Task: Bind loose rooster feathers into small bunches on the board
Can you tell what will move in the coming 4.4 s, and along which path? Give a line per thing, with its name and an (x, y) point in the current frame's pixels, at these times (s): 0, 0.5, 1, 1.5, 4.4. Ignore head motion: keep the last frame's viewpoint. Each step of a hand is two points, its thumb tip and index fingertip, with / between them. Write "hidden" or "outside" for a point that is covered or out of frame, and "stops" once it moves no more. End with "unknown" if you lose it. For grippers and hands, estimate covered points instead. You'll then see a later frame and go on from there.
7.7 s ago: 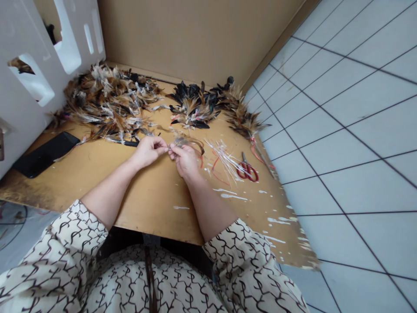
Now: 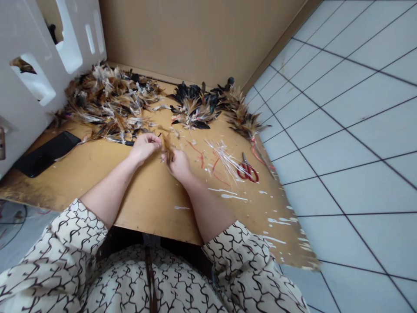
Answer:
small brown feather bunch: (167, 148) (165, 156) (161, 156) (181, 147) (186, 145)
left hand: (159, 146)/(161, 144) (159, 145)/(160, 142) (160, 148)/(161, 144) (174, 144)/(169, 147) (168, 145)/(166, 145)
right hand: (162, 156)/(162, 156) (166, 159)/(161, 158) (163, 161)/(158, 160) (165, 145)/(169, 152) (173, 140)/(173, 147)

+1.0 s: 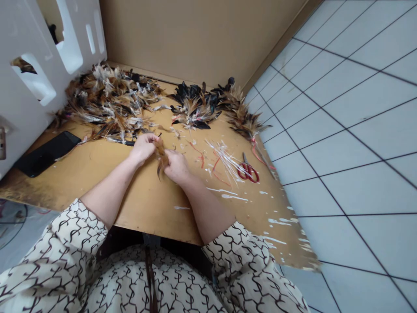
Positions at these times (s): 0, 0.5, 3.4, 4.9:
small brown feather bunch: (162, 156) (181, 147) (186, 145) (187, 146)
left hand: (160, 148)/(161, 144) (174, 144)/(169, 147) (168, 145)/(167, 145) (175, 150)/(167, 141)
right hand: (163, 161)/(158, 161) (165, 146)/(169, 152) (173, 140)/(173, 147) (172, 140)/(175, 149)

